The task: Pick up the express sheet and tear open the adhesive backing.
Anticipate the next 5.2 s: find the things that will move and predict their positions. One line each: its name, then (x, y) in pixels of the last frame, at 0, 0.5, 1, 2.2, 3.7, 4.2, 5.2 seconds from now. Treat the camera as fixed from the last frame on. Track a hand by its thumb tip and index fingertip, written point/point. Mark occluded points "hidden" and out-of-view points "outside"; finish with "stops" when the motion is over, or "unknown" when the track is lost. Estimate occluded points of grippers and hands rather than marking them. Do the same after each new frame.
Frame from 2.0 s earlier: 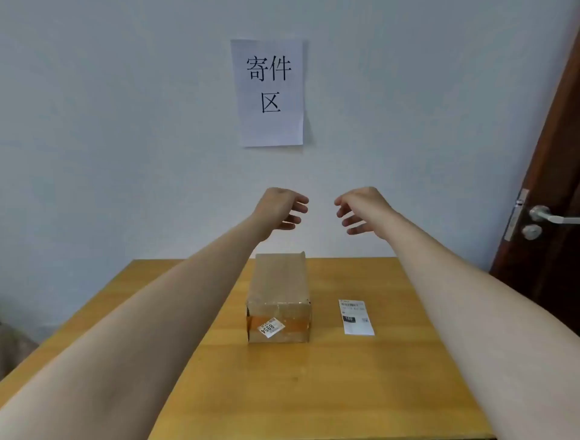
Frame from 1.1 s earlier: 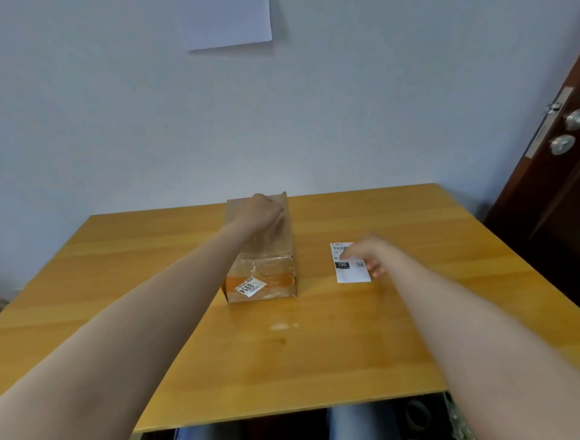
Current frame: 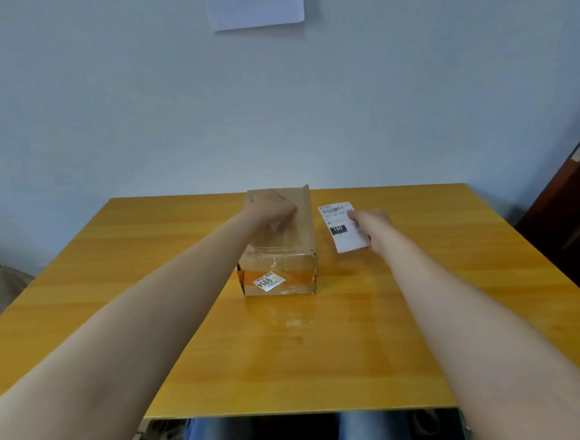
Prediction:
brown cardboard box: (279, 242) (282, 256) (297, 268) stops
white printed express label: (343, 227) (320, 217) (309, 192) (291, 187) (294, 195) stops
left hand: (291, 214)/(292, 218) (289, 229)/(282, 234) (278, 170)/(289, 181) (294, 175)/(295, 169) (290, 163)/(295, 168) stops
right hand: (348, 217)/(348, 221) (327, 206)/(324, 206) (321, 179)/(317, 179) (287, 161)/(294, 161) (294, 173)/(295, 168) stops

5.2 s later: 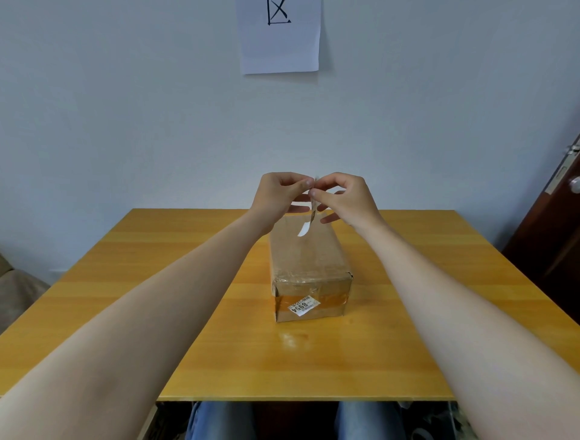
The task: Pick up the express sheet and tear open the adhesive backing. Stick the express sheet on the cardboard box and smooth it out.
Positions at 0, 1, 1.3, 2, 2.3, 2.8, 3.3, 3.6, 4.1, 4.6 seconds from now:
white printed express label: (313, 207) (307, 211) (308, 209) (313, 207) (313, 206) (320, 184) (328, 181) (327, 182) (334, 188) (328, 194)
translucent white backing paper: hidden (298, 219) (300, 218) (307, 218) (306, 213) (299, 189) (293, 192) (279, 197) (248, 206) (248, 266)
left hand: (309, 182)/(312, 188) (308, 189)/(313, 191) (302, 187)/(304, 193) (306, 178)/(313, 192) (303, 189)/(305, 194) (289, 192)/(292, 194) (273, 197)/(276, 198) (260, 205)/(260, 206) (242, 211)/(242, 212) (250, 206)/(244, 204)
right hand: (313, 190)/(313, 187) (320, 186)/(314, 191) (323, 184)/(317, 190) (323, 182)/(316, 189) (328, 183)/(320, 189) (343, 180)/(334, 181) (355, 184)/(347, 184) stops

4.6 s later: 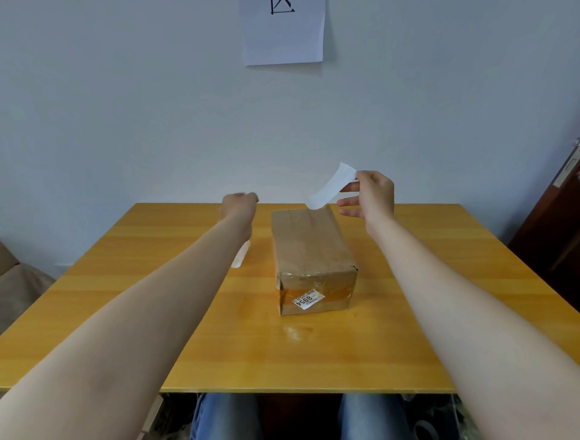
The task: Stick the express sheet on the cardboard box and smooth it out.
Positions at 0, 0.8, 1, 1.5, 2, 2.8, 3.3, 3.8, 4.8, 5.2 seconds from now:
white printed express label: (333, 187) (322, 195) (320, 184) (310, 186) (314, 200) (310, 227) (308, 229) (308, 233) stops
left hand: (254, 199)/(248, 198) (330, 186)/(325, 180) (312, 178)/(315, 177) (298, 179)/(298, 174) (301, 198)/(300, 185) (297, 229)/(291, 212) (298, 224)/(294, 213) (300, 227)/(291, 216) (302, 238)/(289, 221) (303, 238)/(286, 221)
right hand: (360, 180)/(352, 179) (339, 165)/(332, 177) (336, 165)/(332, 174) (326, 185)/(326, 186) (324, 200)/(329, 200) (320, 226)/(325, 228) (321, 225)/(322, 227) (321, 229)/(324, 230) (315, 233)/(324, 242) (314, 231)/(324, 242)

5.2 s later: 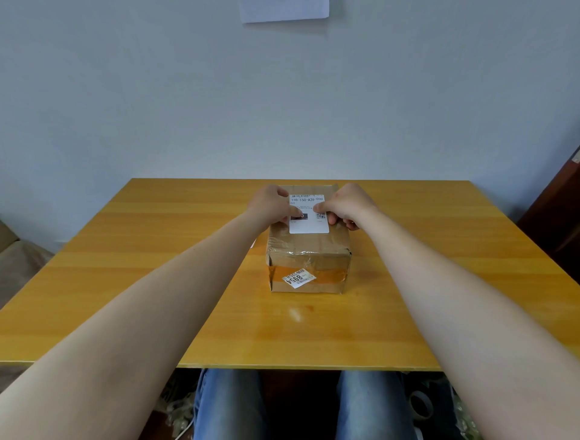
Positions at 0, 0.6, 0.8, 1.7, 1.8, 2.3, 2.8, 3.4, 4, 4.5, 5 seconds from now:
left hand: (304, 215)/(287, 198) (297, 207)/(289, 199) (296, 207)/(287, 198) (308, 210)/(291, 211) (310, 208)/(294, 212) (310, 210)/(291, 212) (310, 204)/(290, 211) (308, 200)/(293, 211) (305, 193)/(298, 211) (294, 191)/(288, 208) (307, 195)/(289, 212)
right hand: (316, 208)/(327, 219) (318, 210)/(327, 219) (318, 210)/(328, 219) (305, 206)/(336, 196) (306, 207)/(332, 199) (306, 211)/(331, 200) (306, 207)/(332, 201) (307, 200)/(344, 193) (306, 193)/(348, 187) (324, 190)/(351, 188) (311, 193)/(344, 192)

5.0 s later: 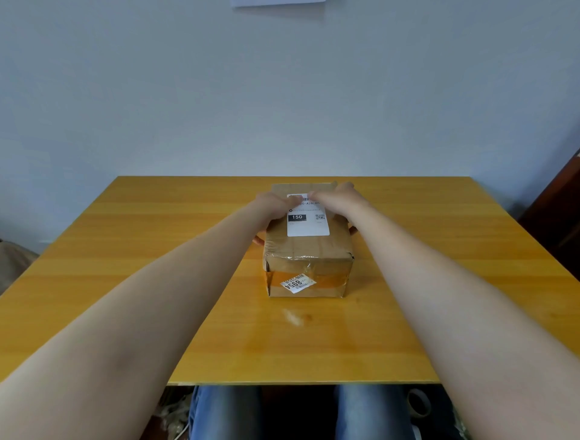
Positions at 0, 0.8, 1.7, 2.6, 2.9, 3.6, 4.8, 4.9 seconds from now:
left hand: (304, 196)/(284, 214) (292, 200)/(279, 211) (297, 194)/(286, 206) (296, 199)/(278, 206) (294, 198)/(281, 207) (307, 207)/(298, 203) (306, 215)/(295, 209) (304, 216)/(294, 213)
right hand: (307, 193)/(343, 192) (309, 201)/(334, 200) (316, 195)/(328, 199) (318, 199)/(325, 199) (323, 198)/(326, 200) (309, 206)/(323, 200) (311, 215)/(322, 209) (315, 214)/(327, 214)

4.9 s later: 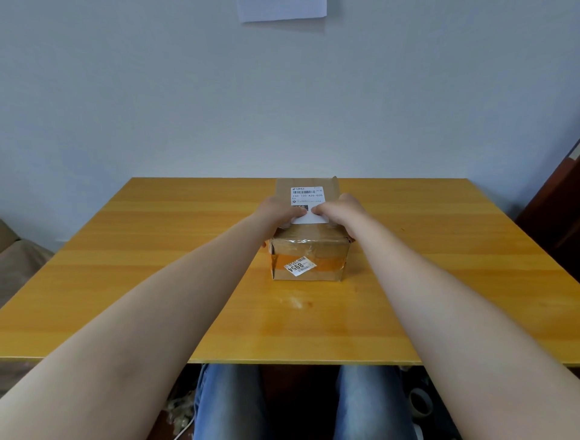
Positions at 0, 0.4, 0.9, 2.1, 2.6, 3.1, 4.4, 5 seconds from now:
left hand: (305, 209)/(296, 207) (299, 204)/(287, 212) (304, 203)/(295, 204) (298, 215)/(287, 210) (314, 207)/(290, 205) (308, 198)/(273, 195) (314, 196)/(294, 200) (308, 181)/(284, 201)
right hand: (316, 209)/(326, 209) (323, 205)/(325, 203) (308, 204)/(328, 197) (321, 216)/(326, 202) (304, 207)/(328, 199) (302, 199)/(330, 203) (304, 197)/(320, 199) (306, 180)/(326, 195)

